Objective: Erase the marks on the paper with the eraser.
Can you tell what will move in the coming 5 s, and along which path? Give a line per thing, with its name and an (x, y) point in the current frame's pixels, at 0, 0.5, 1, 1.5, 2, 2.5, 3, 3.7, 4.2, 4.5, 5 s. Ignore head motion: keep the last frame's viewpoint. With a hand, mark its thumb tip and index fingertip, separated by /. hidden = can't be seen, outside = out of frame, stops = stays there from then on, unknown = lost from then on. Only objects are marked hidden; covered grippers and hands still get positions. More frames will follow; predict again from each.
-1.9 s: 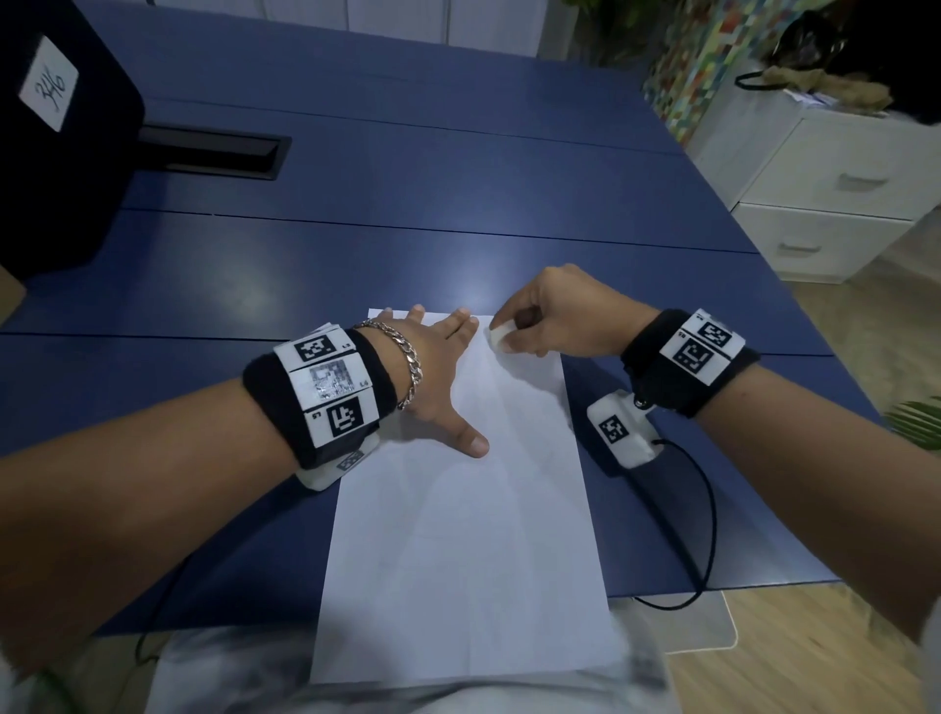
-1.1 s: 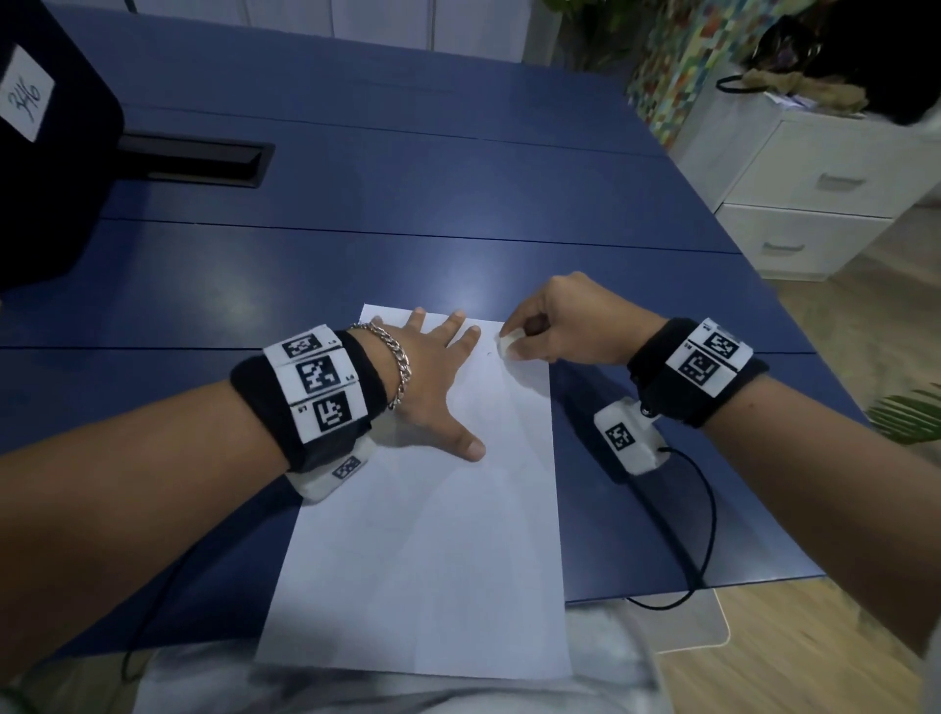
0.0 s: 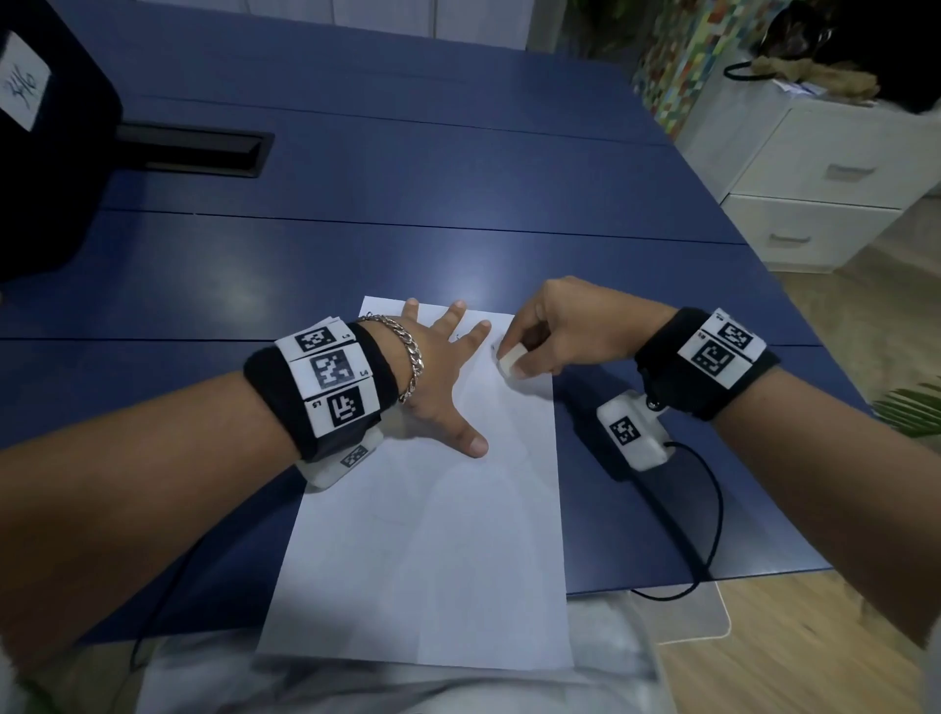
small white eraser: (512, 359) (519, 339) (526, 339) (494, 344) (529, 325) (522, 336) (527, 363) (533, 343) (505, 345) (595, 269) (606, 379)
left hand: (483, 455)/(481, 323) (482, 456)/(487, 325) (483, 455)/(488, 324) (481, 462)/(473, 317) (482, 464)/(479, 321) (517, 451)/(489, 318) (512, 455)/(501, 322) (514, 456)/(503, 322) (515, 451)/(490, 313) (510, 429)/(494, 290) (335, 406)/(409, 305)
right hand: (518, 365)/(503, 357) (523, 348)/(507, 337) (529, 347)/(513, 337) (501, 350)/(488, 352) (530, 329)/(524, 327) (523, 341)/(515, 337) (529, 366)/(516, 361) (538, 352)/(521, 344) (510, 349)/(511, 357) (587, 270)/(589, 280) (608, 389)/(592, 383)

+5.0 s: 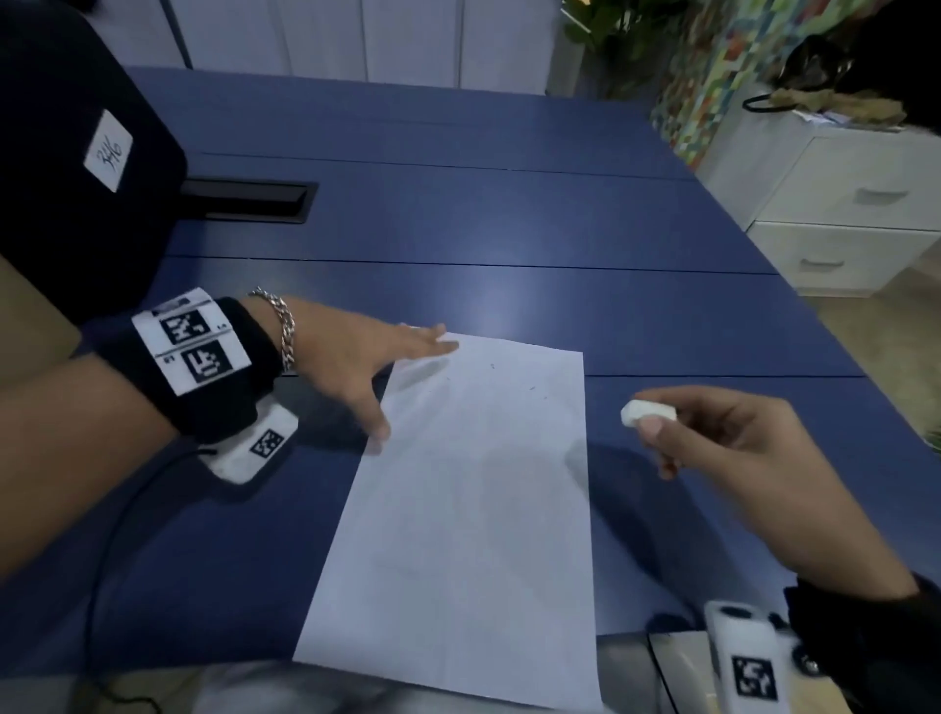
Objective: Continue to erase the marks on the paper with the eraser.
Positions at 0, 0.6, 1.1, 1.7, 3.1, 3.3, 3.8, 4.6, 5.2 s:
small white eraser: (647, 414) (546, 510) (410, 400) (416, 394) (420, 408) (416, 438) (430, 422) (451, 397) (432, 425)
white sheet of paper: (478, 498) (501, 495) (493, 489) stops
left hand: (379, 439)/(448, 340) (405, 483)/(429, 378) (401, 502)/(400, 358) (400, 504)/(399, 359) (400, 507)/(400, 362) (399, 506)/(399, 362) (400, 506)/(398, 361) (402, 505)/(406, 364) (417, 511)/(413, 361)
right hand: (650, 424)/(633, 417) (551, 517)/(541, 512) (416, 406)/(424, 411) (419, 400)/(422, 401) (427, 419)/(419, 418) (422, 451)/(431, 456) (435, 431)/(441, 437) (457, 399)/(447, 397) (436, 429)/(434, 428)

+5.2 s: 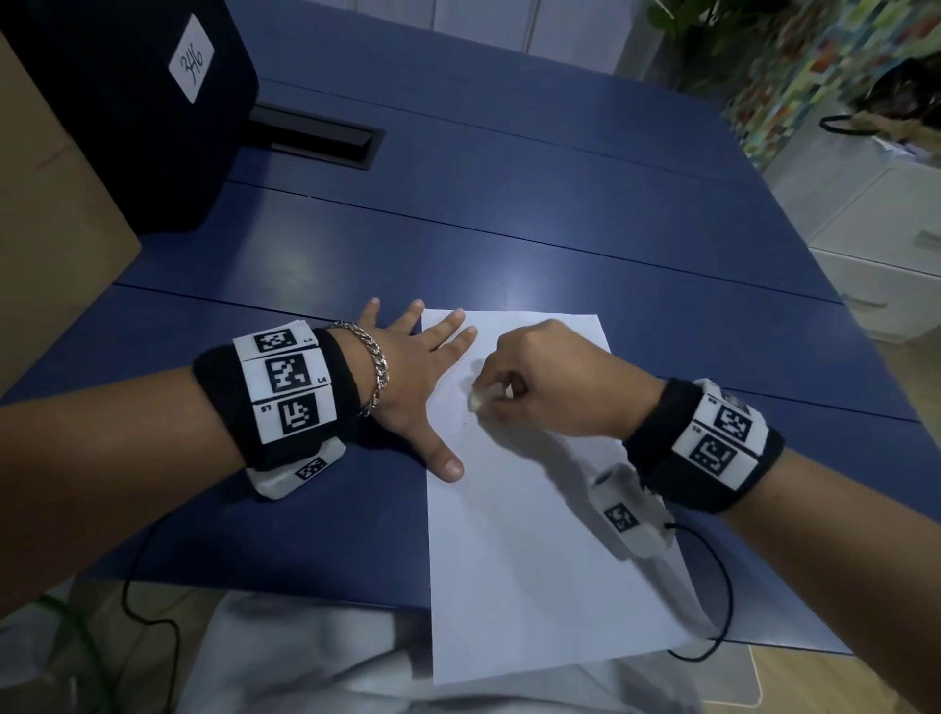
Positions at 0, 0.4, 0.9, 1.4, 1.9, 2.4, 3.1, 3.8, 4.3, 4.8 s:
small white eraser: (485, 396) (505, 368) (496, 410) (515, 381) (499, 389) (471, 400) (548, 377) (534, 379) (527, 413) (521, 393)
left hand: (461, 479)/(469, 329) (459, 479)/(469, 330) (457, 480)/(478, 334) (456, 483)/(477, 334) (458, 484)/(479, 334) (458, 484)/(477, 342) (475, 480)/(490, 336) (485, 492)/(506, 344) stops
right hand: (489, 400)/(486, 400) (511, 371)/(504, 372) (508, 420)/(499, 423) (521, 384)/(515, 390) (511, 397)/(510, 403) (484, 417)/(488, 421) (551, 377)/(541, 372) (538, 384)/(527, 375) (537, 417)/(524, 421) (530, 402)/(524, 401)

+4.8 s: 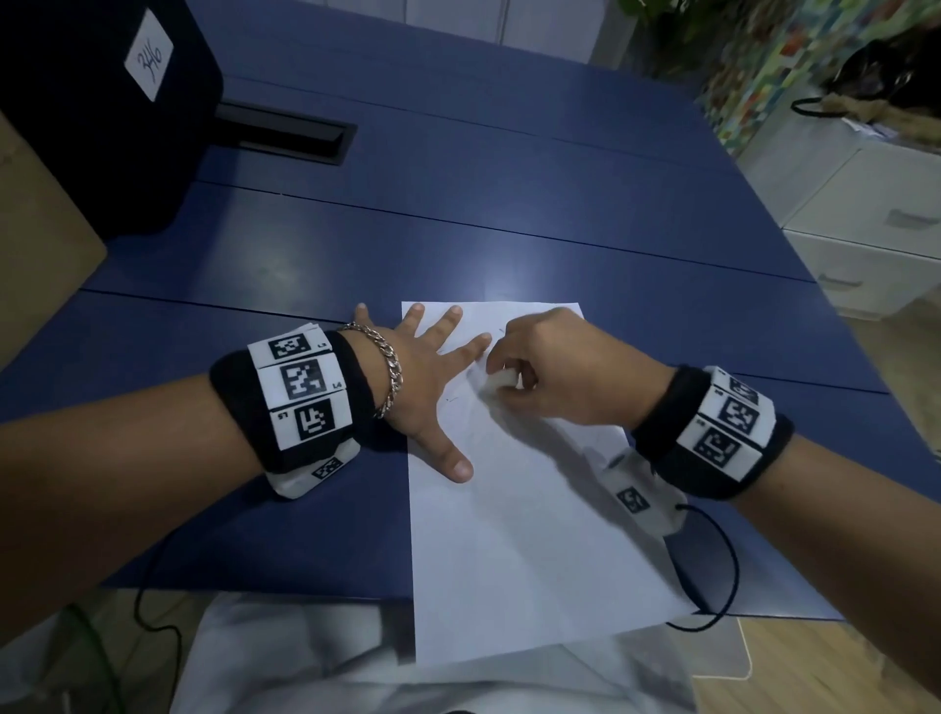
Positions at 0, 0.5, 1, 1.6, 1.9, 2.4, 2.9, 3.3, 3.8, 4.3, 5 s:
small white eraser: (500, 381) (501, 381) (550, 358) (513, 391) (524, 387) (528, 370) (526, 409) (537, 387) (526, 392) (525, 386) (567, 366)
white sheet of paper: (519, 455) (518, 455) (504, 464) (506, 464) (506, 464) (505, 466) (509, 465) (509, 466) (510, 465) (508, 465) (501, 462)
left hand: (469, 480)/(484, 332) (471, 479)/(485, 332) (449, 474)/(480, 328) (479, 478)/(496, 329) (481, 478)/(500, 332) (481, 481)/(502, 332) (481, 488)/(512, 335) (482, 489)/(520, 337) (483, 489)/(519, 336) (483, 488)/(520, 336) (514, 473)/(526, 339)
right hand: (509, 390)/(503, 390) (511, 386)/(505, 390) (550, 358)/(545, 357) (516, 392)/(508, 392) (528, 392)/(522, 398) (532, 374)/(525, 380) (534, 417)/(529, 426) (547, 392)/(540, 405) (534, 401)/(540, 409) (537, 391)/(536, 402) (564, 370)/(557, 368)

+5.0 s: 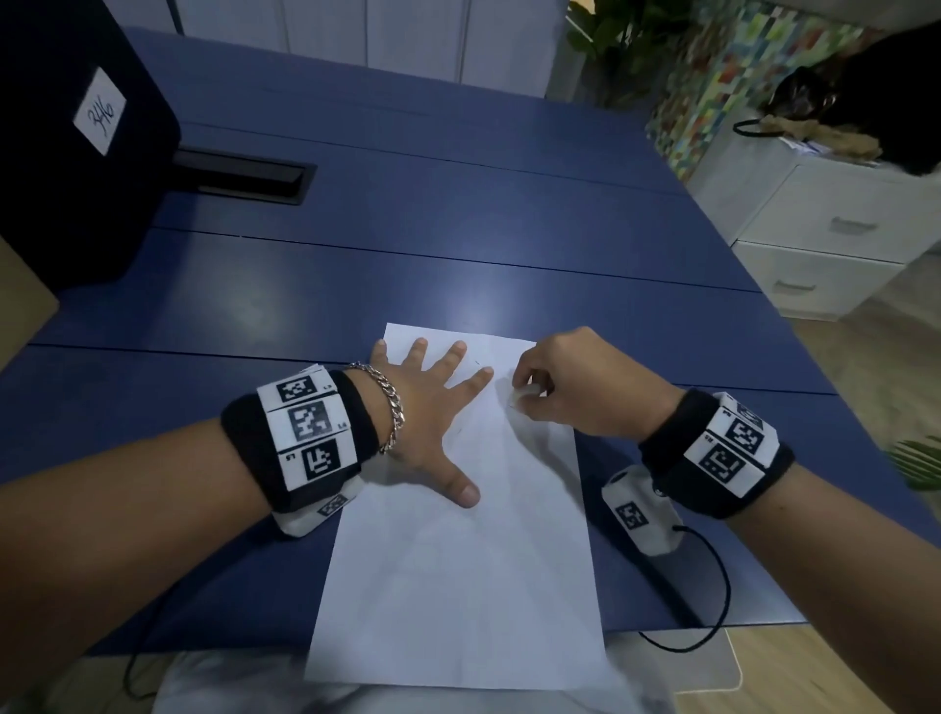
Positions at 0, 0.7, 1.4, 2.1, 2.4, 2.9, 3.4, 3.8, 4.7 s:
small white eraser: (526, 390) (505, 400) (512, 405) (505, 420) (502, 399) (508, 390) (518, 413) (517, 437) (535, 445)
left hand: (479, 501)/(487, 365) (475, 502)/(489, 362) (474, 504)/(485, 362) (474, 504)/(481, 354) (476, 501)/(477, 349) (479, 504)/(475, 354) (494, 504)/(496, 363) (494, 508)/(505, 365) (494, 515)/(511, 364)
right hand: (524, 394)/(517, 392) (506, 404)/(499, 404) (517, 410)/(506, 408) (510, 425)/(501, 425) (502, 405)/(497, 403) (510, 398)/(500, 395) (516, 419)/(510, 414) (520, 443)/(513, 446) (537, 449)/(527, 446)

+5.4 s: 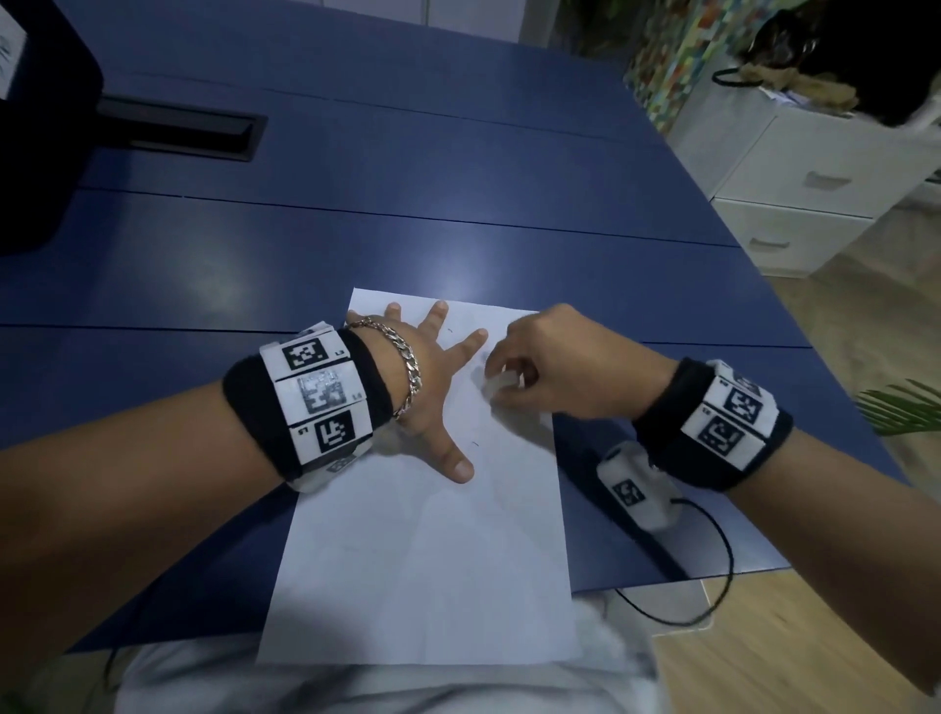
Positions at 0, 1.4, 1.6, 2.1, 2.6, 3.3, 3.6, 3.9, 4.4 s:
small white eraser: (501, 383) (572, 364) (553, 374) (515, 374) (513, 426) (512, 390) (506, 388) (510, 373) (483, 489)
white sheet of paper: (434, 461) (425, 463) (424, 465) (404, 458) (399, 463) (399, 461) (402, 462) (396, 456) (407, 460)
left hand: (471, 483)/(484, 328) (411, 474)/(397, 320) (367, 512)/(384, 341) (479, 471)/(490, 338) (474, 488)/(491, 344) (478, 485)/(494, 339) (479, 483)/(495, 339) (476, 475)/(500, 328) (335, 338)/(381, 318)
right hand: (504, 385)/(495, 387) (570, 375)/(567, 359) (551, 385)/(548, 371) (513, 383)/(503, 367) (513, 429)/(517, 427) (516, 398)/(512, 400) (509, 396)/(517, 405) (521, 381)/(525, 383) (464, 502)/(475, 496)

